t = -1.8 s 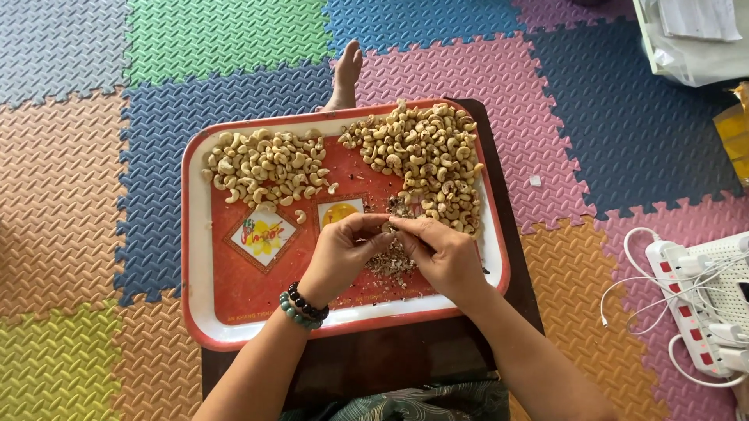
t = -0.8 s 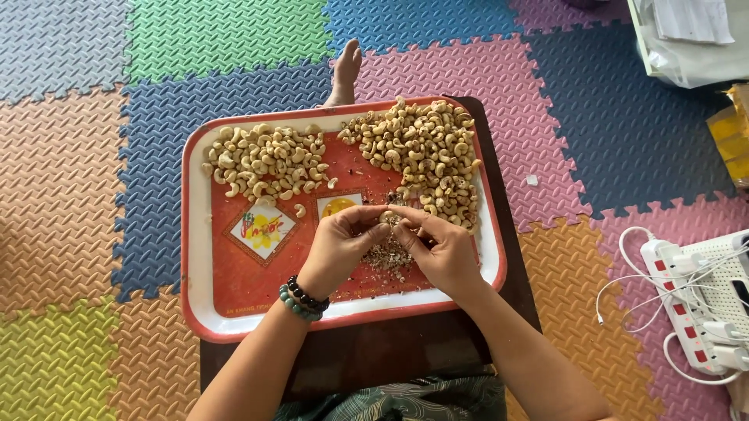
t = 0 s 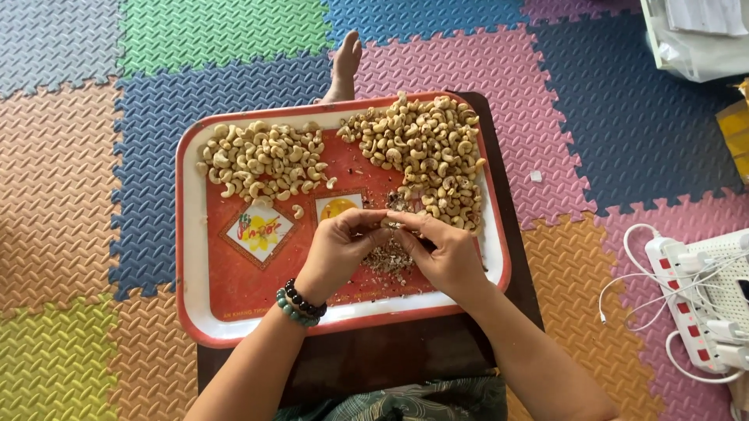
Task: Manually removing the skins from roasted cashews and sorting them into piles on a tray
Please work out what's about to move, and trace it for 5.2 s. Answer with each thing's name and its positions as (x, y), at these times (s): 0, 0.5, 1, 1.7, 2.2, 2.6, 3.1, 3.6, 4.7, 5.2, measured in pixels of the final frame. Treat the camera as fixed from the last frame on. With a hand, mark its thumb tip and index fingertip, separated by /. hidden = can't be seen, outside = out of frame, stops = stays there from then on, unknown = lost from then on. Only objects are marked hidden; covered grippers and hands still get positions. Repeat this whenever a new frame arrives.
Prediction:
left hand: (393, 232)/(389, 213) (377, 216)/(385, 203) (372, 216)/(382, 206) (374, 216)/(387, 209) stops
right hand: (392, 233)/(386, 216) (393, 229)/(388, 218) (396, 232)/(390, 221) (399, 230)/(390, 221) (399, 226)/(390, 210) (402, 229)/(391, 217) (396, 226)/(387, 212) (398, 223)/(392, 210) (403, 221)/(396, 208) (396, 220)/(389, 205)

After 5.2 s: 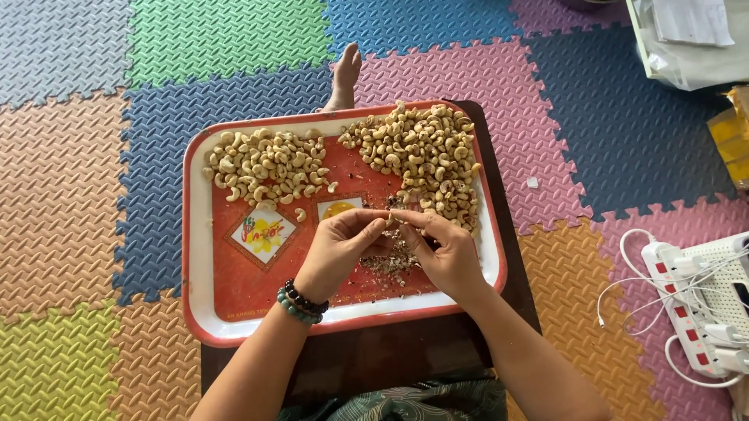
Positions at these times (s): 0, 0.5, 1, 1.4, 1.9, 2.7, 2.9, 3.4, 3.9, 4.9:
small dark peeling knife: (429, 240) (462, 203) (439, 212) (444, 210) (438, 215) (439, 230) (429, 236) stops
cashew nut: (390, 220) (337, 185) hidden hidden hidden hidden hidden hidden hidden hidden
left hand: (379, 219)/(387, 215) (335, 190)/(332, 178) (335, 194)/(341, 170) (376, 220)/(393, 201) (330, 193)/(330, 165) (382, 218)/(390, 204) (373, 214)/(381, 200) (379, 217)/(379, 203) (382, 220)/(383, 201) (388, 223)/(383, 202)
right hand: (396, 224)/(388, 209) (447, 194)/(467, 152) (429, 214)/(433, 170) (428, 214)/(444, 163) (419, 219)/(434, 167) (416, 218)/(427, 174) (403, 227)/(396, 205) (403, 224)/(393, 208) stops

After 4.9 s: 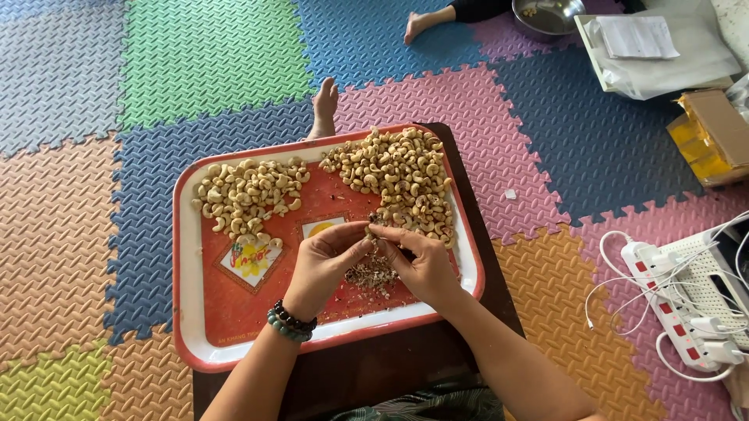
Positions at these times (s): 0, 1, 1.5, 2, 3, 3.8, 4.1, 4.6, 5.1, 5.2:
small dark peeling knife: (406, 253) (460, 272) (459, 273) (460, 273) (406, 248) (408, 248) (465, 266) (466, 264) (408, 251) (409, 252)

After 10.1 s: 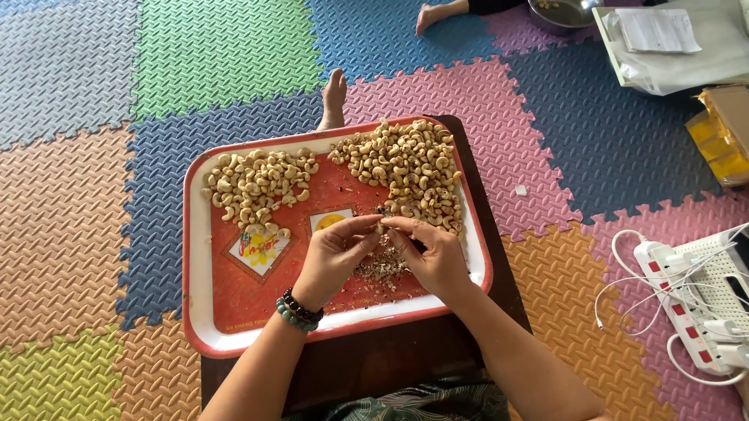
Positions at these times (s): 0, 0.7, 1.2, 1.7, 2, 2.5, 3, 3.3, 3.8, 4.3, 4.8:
small dark peeling knife: (418, 244) (417, 243) (417, 244) (415, 244) (418, 243) (415, 248) (414, 242) (414, 244) (418, 239) (414, 246) (441, 222)
cashew nut: (380, 228) (381, 229) (379, 224) (379, 225) (379, 225) (378, 224) (370, 220) (373, 225) (376, 222) (377, 224) (342, 204)
left hand: (376, 238)/(376, 217) (373, 237)/(377, 217) (374, 232)/(376, 216) (373, 233)/(374, 215) (371, 232)/(375, 212) (371, 230)/(375, 215) (367, 223)/(368, 210) (370, 229)/(365, 221) (371, 232)/(365, 225) (376, 236)/(368, 227) (341, 214)/(338, 207)
right hand: (389, 233)/(382, 222) (388, 231)/(382, 222) (388, 233)/(381, 223) (388, 234)/(382, 222) (391, 231)/(382, 218) (387, 234)/(378, 223) (390, 232)/(383, 217) (387, 232)/(380, 220) (392, 227)/(385, 213) (387, 236)/(382, 219) (419, 206)/(417, 189)

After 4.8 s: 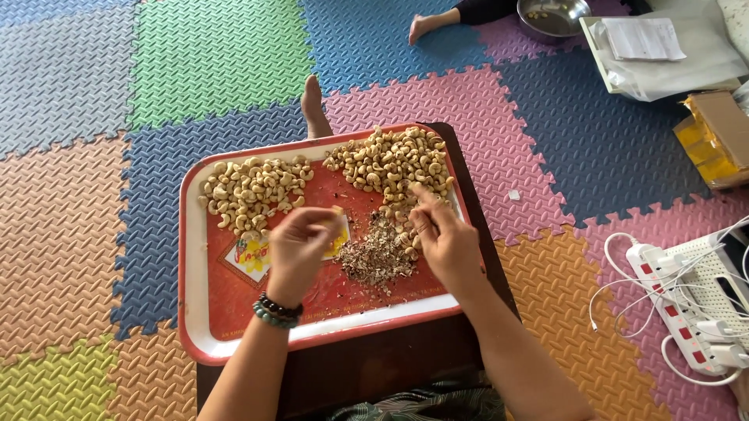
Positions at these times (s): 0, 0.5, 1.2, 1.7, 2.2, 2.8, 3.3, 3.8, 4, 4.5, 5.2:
small dark peeling knife: (434, 227) (472, 248) (396, 246) (401, 251) (400, 255) (409, 245) (409, 245) (404, 250) (404, 249) (405, 248) (399, 255)
cashew nut: (337, 210) (300, 226) stops
left hand: (336, 221)/(333, 214) (371, 245)/(377, 227) (368, 243)/(375, 231) (361, 234)/(360, 220) (363, 237)/(362, 222) (368, 238)/(363, 221) (368, 240)/(362, 221) (372, 240)/(365, 229) stops
right hand: (413, 211)/(410, 196) (397, 220)/(388, 187) (375, 249)/(371, 214) (376, 241)/(366, 219) (373, 241)/(365, 225) (384, 237)/(377, 219) (380, 237)/(372, 223) (375, 244)/(370, 228) (375, 243)/(372, 227) (376, 241)/(371, 230) (372, 247)/(367, 233)

